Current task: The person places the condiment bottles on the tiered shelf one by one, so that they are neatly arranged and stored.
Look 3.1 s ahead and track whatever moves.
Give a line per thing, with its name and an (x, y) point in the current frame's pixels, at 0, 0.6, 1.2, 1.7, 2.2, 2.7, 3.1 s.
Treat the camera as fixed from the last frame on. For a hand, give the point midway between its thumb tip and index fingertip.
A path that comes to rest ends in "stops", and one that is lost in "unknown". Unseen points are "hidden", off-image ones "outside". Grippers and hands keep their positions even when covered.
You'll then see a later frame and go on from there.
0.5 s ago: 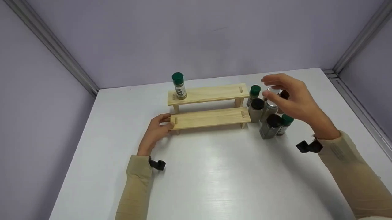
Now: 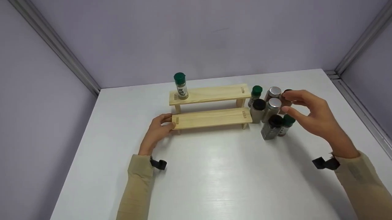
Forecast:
green-capped spice bottle with red contents: (286, 125) (286, 125) (286, 125) (287, 125) (287, 123) (295, 109) (289, 90)
right hand: (283, 103) (288, 118) (287, 119) (288, 119) (288, 118) (298, 102) (292, 82)

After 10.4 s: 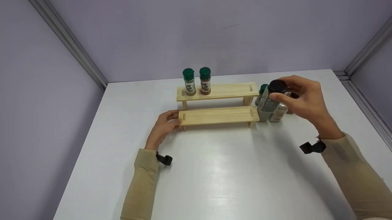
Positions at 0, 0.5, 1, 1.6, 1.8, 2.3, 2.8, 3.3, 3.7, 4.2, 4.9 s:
black-capped jar of green herbs: (272, 97) (257, 87) (238, 78) (225, 77) stops
right hand: (273, 90) (257, 79) (237, 69) (222, 68) (221, 69) (223, 70) (225, 69) (246, 70) (267, 76) (289, 79) (296, 90)

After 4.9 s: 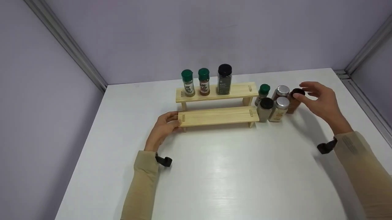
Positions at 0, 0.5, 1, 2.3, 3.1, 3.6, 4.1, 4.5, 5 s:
black-capped jar of orange-brown spice: (295, 101) (295, 100) (294, 100) (304, 94) (296, 77) (277, 72) (260, 70) (251, 72) (244, 78)
right hand: (296, 90) (295, 95) (293, 96) (304, 87) (297, 68) (277, 63) (259, 62) (249, 63) (242, 68)

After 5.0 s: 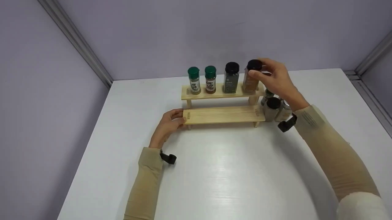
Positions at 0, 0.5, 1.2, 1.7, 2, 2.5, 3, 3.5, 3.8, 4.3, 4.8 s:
right hand: (250, 67) (248, 68) (248, 69) (259, 66) (271, 67) (283, 74) (289, 89) (288, 101) (288, 103) (285, 106) (288, 107)

